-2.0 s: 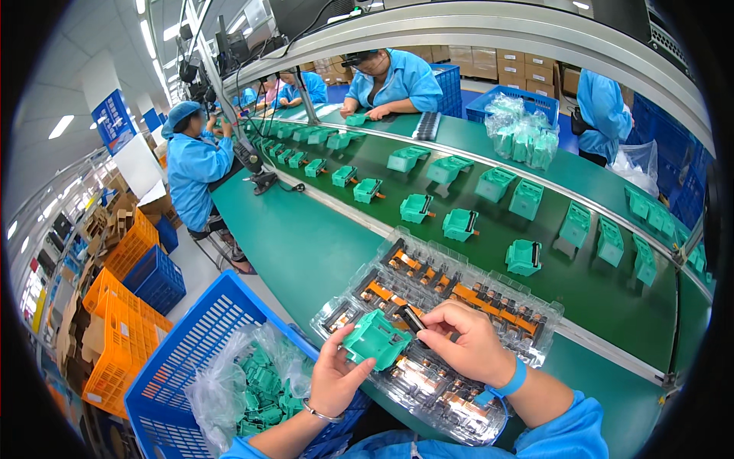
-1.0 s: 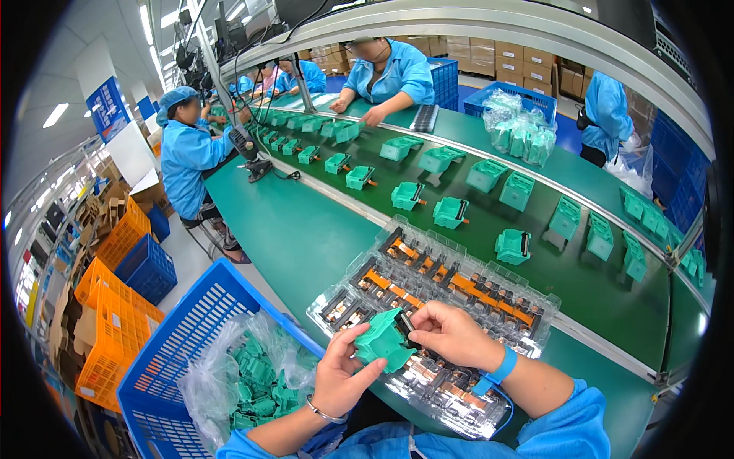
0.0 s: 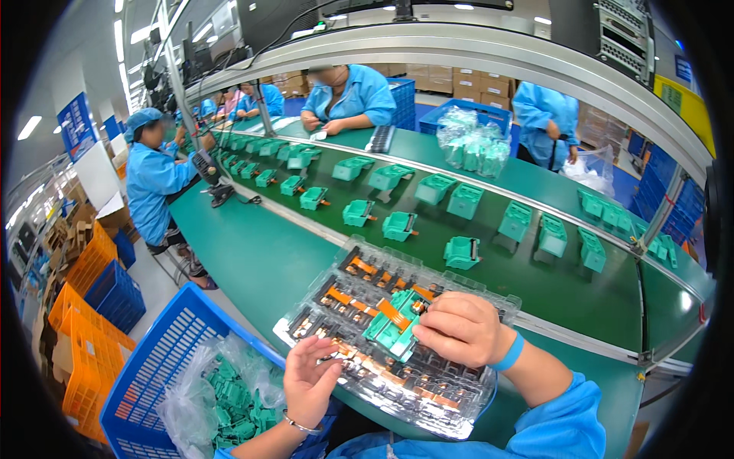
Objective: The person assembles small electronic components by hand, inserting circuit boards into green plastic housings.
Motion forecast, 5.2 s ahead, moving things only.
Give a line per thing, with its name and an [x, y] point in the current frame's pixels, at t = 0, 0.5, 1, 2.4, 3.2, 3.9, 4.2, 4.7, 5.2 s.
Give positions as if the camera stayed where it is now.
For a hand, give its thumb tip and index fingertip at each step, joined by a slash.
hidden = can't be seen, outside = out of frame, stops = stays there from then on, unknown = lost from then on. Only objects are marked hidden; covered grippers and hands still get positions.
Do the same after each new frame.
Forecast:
green plastic housing: [397, 324] [509, 270] [486, 270] stops
green plastic housing: hidden hidden hidden hidden [241, 361] [349, 342] [358, 351] [366, 358] [374, 363]
black circuit board with orange ribbon: [420, 308] [521, 266] hidden [498, 266] stops
black circuit board with orange ribbon: hidden hidden hidden [350, 266] [369, 250] [402, 327] [396, 334] [397, 341] [399, 351]
left hand: [339, 368]/[316, 337] [274, 362]/[256, 342] [237, 395]/[232, 388] [237, 378]/[228, 376] [230, 377]/[236, 366] [349, 365]/[336, 352] [360, 374]/[343, 360] [366, 382]/[348, 367] [375, 388]/[355, 374]
right hand: [429, 338]/[422, 328] [520, 267]/[526, 267] [500, 263]/[499, 258] [345, 277]/[355, 265] [377, 243]/[366, 240] [406, 340]/[410, 327] [399, 350]/[404, 338] [398, 352]/[402, 344] [399, 362]/[402, 350]

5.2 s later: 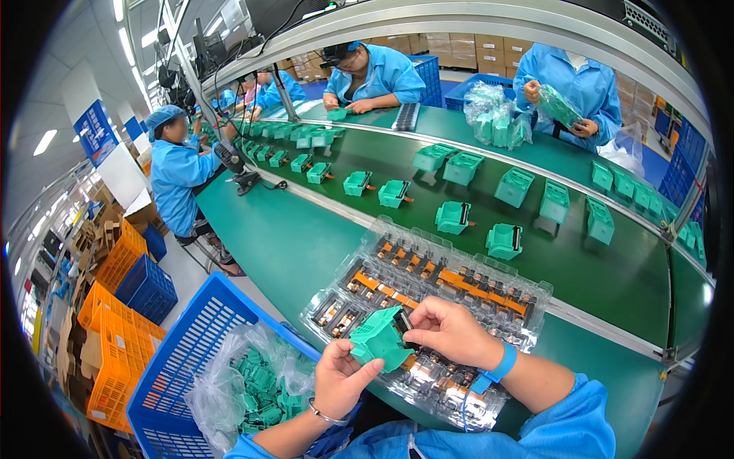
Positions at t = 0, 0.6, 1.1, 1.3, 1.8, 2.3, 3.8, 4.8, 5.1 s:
green plastic housing: [382, 339] [390, 342] [504, 283] [548, 250] [546, 256] [515, 258] stops
green plastic housing: hidden hidden hidden hidden hidden hidden [305, 360] [369, 347] [376, 352]
black circuit board with orange ribbon: [403, 326] [425, 331] [526, 266] [564, 248] [556, 256] hidden [527, 253] stops
black circuit board with orange ribbon: hidden hidden hidden hidden hidden hidden [381, 303] [399, 336] [396, 337]
left hand: [380, 365]/[361, 349] [389, 371]/[372, 347] [362, 357]/[348, 338] [314, 351]/[302, 338] [265, 411]/[259, 405] [275, 387]/[266, 368] [288, 361]/[308, 335] [368, 366]/[357, 340] [374, 369]/[365, 343]
right hand: [406, 339]/[410, 326] [418, 343]/[422, 327] [535, 291]/[541, 285] [561, 252]/[568, 252] [561, 252]/[562, 253] [518, 298]/[515, 292] [388, 317]/[391, 303] [406, 350]/[412, 337] [405, 349]/[410, 337]

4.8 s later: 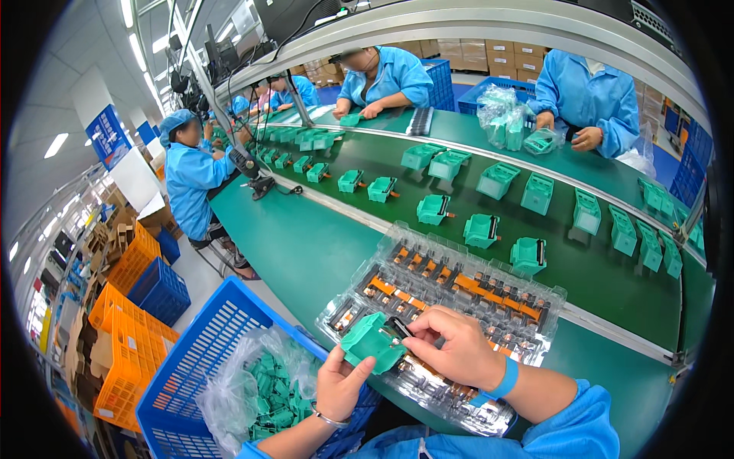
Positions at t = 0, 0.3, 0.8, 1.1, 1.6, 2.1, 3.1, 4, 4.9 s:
green plastic housing: [373, 342] [380, 346] [384, 351] [388, 356] [392, 356] [442, 346] [577, 266] [556, 271] [556, 271]
black circuit board with orange ribbon: [400, 328] [399, 330] [403, 338] [408, 342] [409, 344] [466, 333] [590, 263] [568, 270] [568, 270]
left hand: [372, 361]/[363, 335] [378, 364]/[370, 338] [383, 371]/[375, 346] [389, 376]/[380, 351] [391, 379]/[382, 350] [384, 377]/[366, 344] [279, 428]/[272, 419] [266, 388]/[264, 380] [249, 377]/[286, 360]
right hand: [409, 345]/[415, 332] [409, 344]/[414, 332] [411, 347]/[416, 337] [413, 350]/[414, 339] [414, 356]/[418, 343] [477, 366]/[472, 361] [593, 256]/[597, 250] [497, 370]/[494, 357] [353, 341]/[365, 331]

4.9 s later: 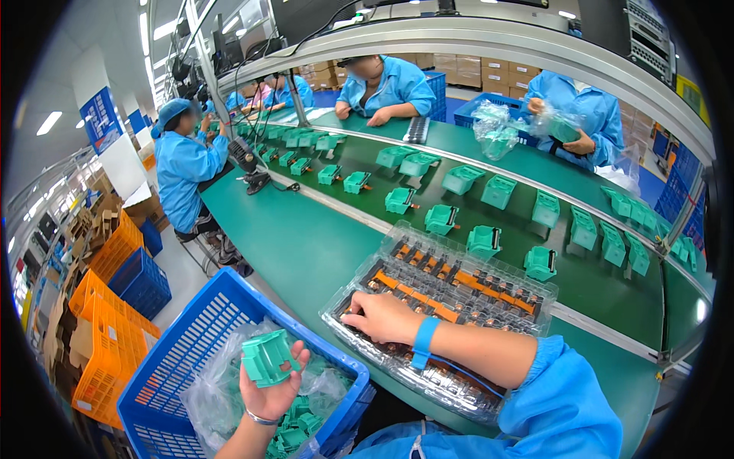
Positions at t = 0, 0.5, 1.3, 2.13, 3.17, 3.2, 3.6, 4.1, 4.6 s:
green plastic housing: [270, 358] [335, 335] [382, 324] [400, 331] [416, 343] [416, 343] [435, 344] [553, 272] [563, 277]
black circuit board with orange ribbon: [346, 310] [408, 289] [443, 294] [437, 319] [437, 332] [437, 332] [465, 326] [568, 273] [575, 275]
left hand: [241, 355]/[279, 339] [298, 337]/[337, 318] [366, 334]/[386, 315] [396, 353]/[380, 340] [412, 370]/[394, 355] [412, 371]/[394, 355] [416, 369]/[394, 341] [349, 359]/[335, 343] [276, 426]/[270, 420]
right hand: [346, 322]/[356, 314] [404, 303]/[413, 293] [444, 309]/[440, 294] [439, 334]/[443, 319] [439, 341]/[443, 328] [438, 342]/[443, 330] [467, 351]/[471, 338] [569, 282]/[575, 277] [575, 273]/[575, 276]

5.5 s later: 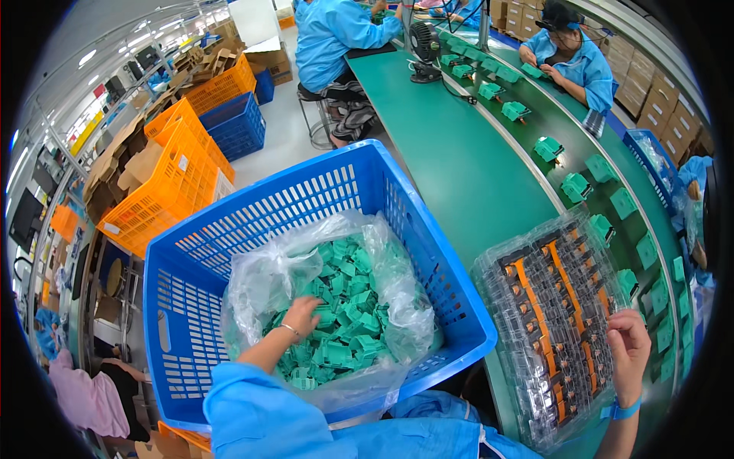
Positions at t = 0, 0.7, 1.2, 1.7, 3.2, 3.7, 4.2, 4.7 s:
green plastic housing: hidden hidden hidden [303, 290] [514, 285] [533, 304] [537, 317] [538, 327]
black circuit board with orange ribbon: hidden hidden hidden hidden [575, 320] [595, 318] [574, 326] [560, 329]
left hand: [319, 320]/[323, 304] [316, 294]/[308, 264] [315, 293]/[306, 278] [279, 283]/[309, 281] [537, 309]/[537, 293] [540, 321]/[539, 307] [546, 344]/[541, 324] [545, 357]/[539, 339]
right hand: [614, 335]/[615, 330] [568, 363]/[565, 347] [513, 270]/[508, 250] [512, 269]/[511, 258] [595, 327]/[598, 313] [603, 336]/[610, 329] [587, 349]/[594, 344] [575, 347]/[580, 339]

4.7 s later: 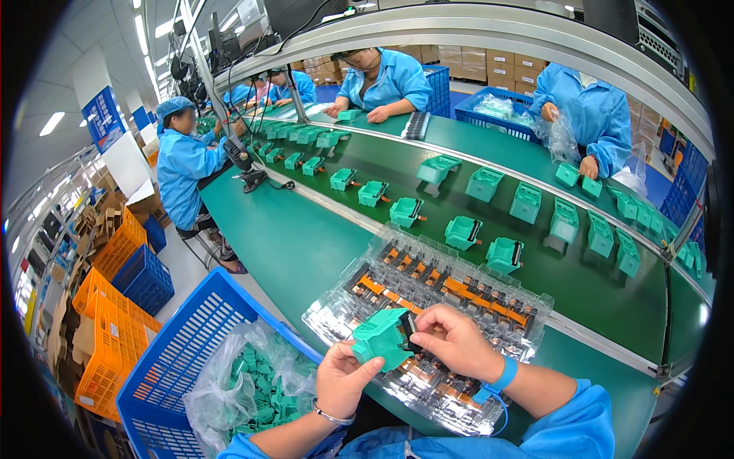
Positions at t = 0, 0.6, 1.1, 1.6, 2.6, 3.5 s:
green plastic housing: [383, 339] [391, 346] [467, 327] [555, 269] [537, 272] [537, 272]
black circuit board with orange ribbon: [408, 328] [410, 332] [492, 314] [569, 268] [548, 269] [548, 269]
left hand: [378, 363]/[360, 352] [387, 370]/[368, 364] [384, 368]/[368, 340] [286, 358]/[279, 349] [265, 357]/[255, 345] [254, 376]/[255, 372]
right hand: [415, 338]/[419, 328] [415, 346]/[420, 337] [499, 346]/[498, 336] [571, 273]/[573, 273] [578, 273]/[577, 270] [367, 310]/[376, 289]

